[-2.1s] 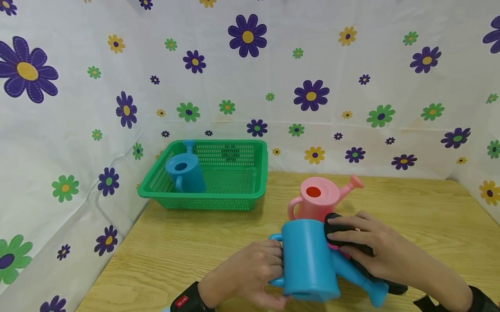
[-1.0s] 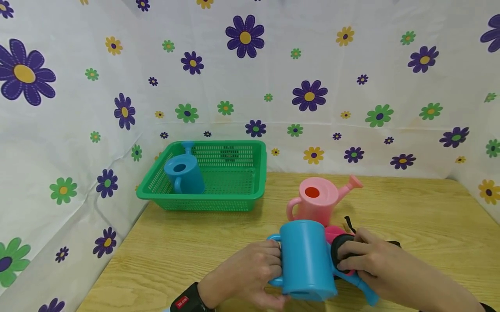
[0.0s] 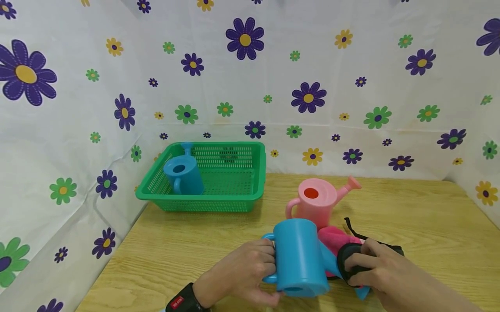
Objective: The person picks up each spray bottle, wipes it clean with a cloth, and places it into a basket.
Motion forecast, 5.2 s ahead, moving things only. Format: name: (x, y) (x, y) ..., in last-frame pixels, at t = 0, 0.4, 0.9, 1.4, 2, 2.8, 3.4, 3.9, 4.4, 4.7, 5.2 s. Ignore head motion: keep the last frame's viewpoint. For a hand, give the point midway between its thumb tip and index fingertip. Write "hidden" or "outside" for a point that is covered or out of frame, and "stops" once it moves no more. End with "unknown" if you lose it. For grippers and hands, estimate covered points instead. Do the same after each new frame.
blue plastic watering can: (300, 257) (283, 231) (210, 158) (216, 173) stops
pink plastic watering can: (316, 203) (316, 203) (316, 203) (316, 203) (316, 203) (316, 203) (316, 203) (316, 203) (305, 212) (298, 221) (302, 219)
pink and black cloth: (344, 250) (363, 260) (362, 260) (361, 260) (361, 260) (361, 260) (362, 261) (358, 257) (355, 253) (395, 230) (402, 242)
left hand: (264, 278) (255, 253) (205, 173) (207, 173) (206, 176) (205, 179) (207, 182) (280, 199) (280, 203) (268, 203) (271, 204)
right hand: (342, 279) (363, 260) stops

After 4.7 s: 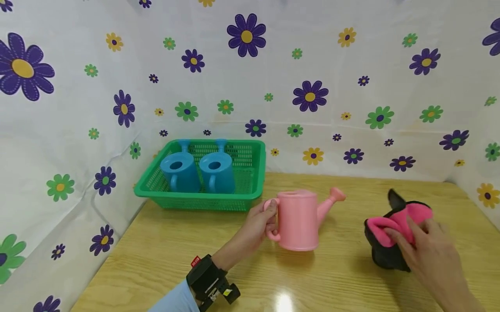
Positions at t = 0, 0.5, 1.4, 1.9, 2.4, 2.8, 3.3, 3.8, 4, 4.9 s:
pink plastic watering can: (298, 221) (301, 220) (305, 238) (309, 241) (309, 243) (317, 227) (314, 226) (312, 228) (312, 227) (305, 251)
pink and black cloth: (396, 231) (403, 244) (342, 275) (345, 284) (345, 287) (371, 265) (374, 273) (376, 273) (375, 273) (347, 292)
left hand: (268, 203) (271, 203) (281, 211) (284, 215) (285, 219) (283, 216) (276, 210) (274, 211) (273, 212) (274, 224)
right hand: (371, 227) (382, 219) (305, 218) (305, 218) (306, 220) (299, 242) (290, 264) (288, 267) (289, 266) (304, 231)

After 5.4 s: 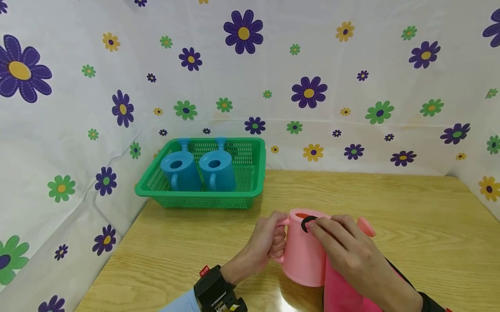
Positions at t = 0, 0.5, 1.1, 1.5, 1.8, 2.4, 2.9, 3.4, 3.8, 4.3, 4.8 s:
pink plastic watering can: (305, 249) (302, 238) (297, 227) (295, 226) (294, 227) (297, 239) (300, 245) (299, 245) (297, 240) (288, 226) (284, 219)
pink and black cloth: (344, 289) (346, 289) (371, 265) (371, 265) (371, 264) (342, 291) (341, 287) (340, 286) (340, 286) (339, 291) (339, 293)
left hand: (271, 222) (264, 215) (257, 210) (254, 209) (253, 209) (258, 217) (260, 219) (259, 220) (255, 218) (247, 211) (242, 209)
right hand: (303, 228) (297, 240) (291, 259) (291, 264) (292, 264) (297, 246) (305, 228) (305, 227) (302, 232) (297, 243) (299, 248)

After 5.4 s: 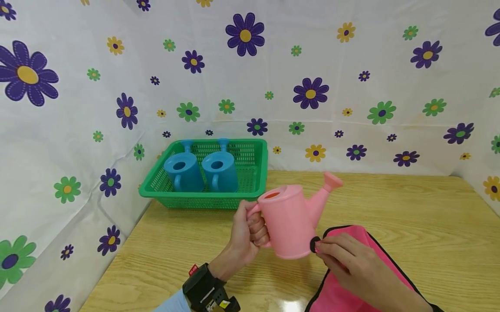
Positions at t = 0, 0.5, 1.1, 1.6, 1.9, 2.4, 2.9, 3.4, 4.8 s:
pink plastic watering can: (287, 222) (294, 232) (300, 242) (302, 243) (300, 238) (302, 239) (301, 236) (299, 233) (305, 234)
pink and black cloth: (343, 292) (343, 290) (344, 287) (347, 285) (355, 278) (353, 279) (346, 281) (346, 283) (359, 274)
left hand: (245, 210) (251, 216) (258, 222) (259, 222) (256, 219) (258, 218) (257, 217) (255, 217) (262, 221)
right hand: (307, 248) (308, 245) (313, 236) (317, 229) (333, 215) (327, 215) (316, 227) (314, 230) (341, 209)

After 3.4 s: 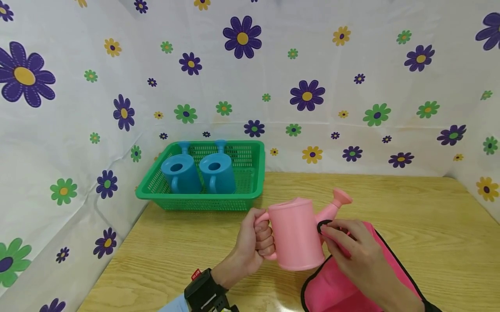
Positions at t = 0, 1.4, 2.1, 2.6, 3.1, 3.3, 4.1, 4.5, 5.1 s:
pink plastic watering can: (296, 234) (302, 235) (295, 221) (292, 218) stops
pink and black cloth: (342, 283) (356, 273) (346, 277) (339, 279) (367, 262) (369, 261) (366, 258) (341, 279) (343, 280)
right hand: (311, 231) (337, 209) (322, 221) (308, 235) (293, 254) (292, 258) (300, 246) (309, 236) (315, 233)

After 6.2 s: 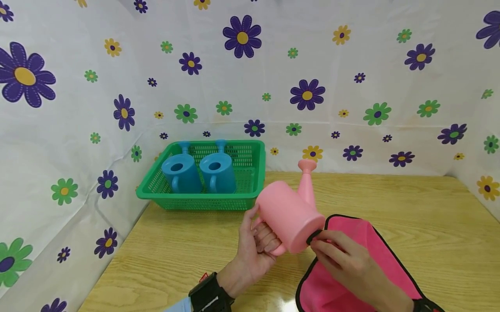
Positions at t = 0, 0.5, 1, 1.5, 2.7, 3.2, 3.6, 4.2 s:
pink plastic watering can: (289, 216) (289, 216) (287, 214) (286, 216) (310, 242) (306, 235) (304, 227) (303, 225)
pink and black cloth: (363, 251) (367, 257) (363, 257) (344, 277) (350, 285) (350, 289) stops
left hand: (248, 216) (247, 216) (246, 214) (249, 214) (292, 254) (289, 253) (289, 244) (287, 235)
right hand: (302, 245) (295, 254) (290, 260) (314, 239) (305, 228) (304, 240) (303, 247) (310, 252)

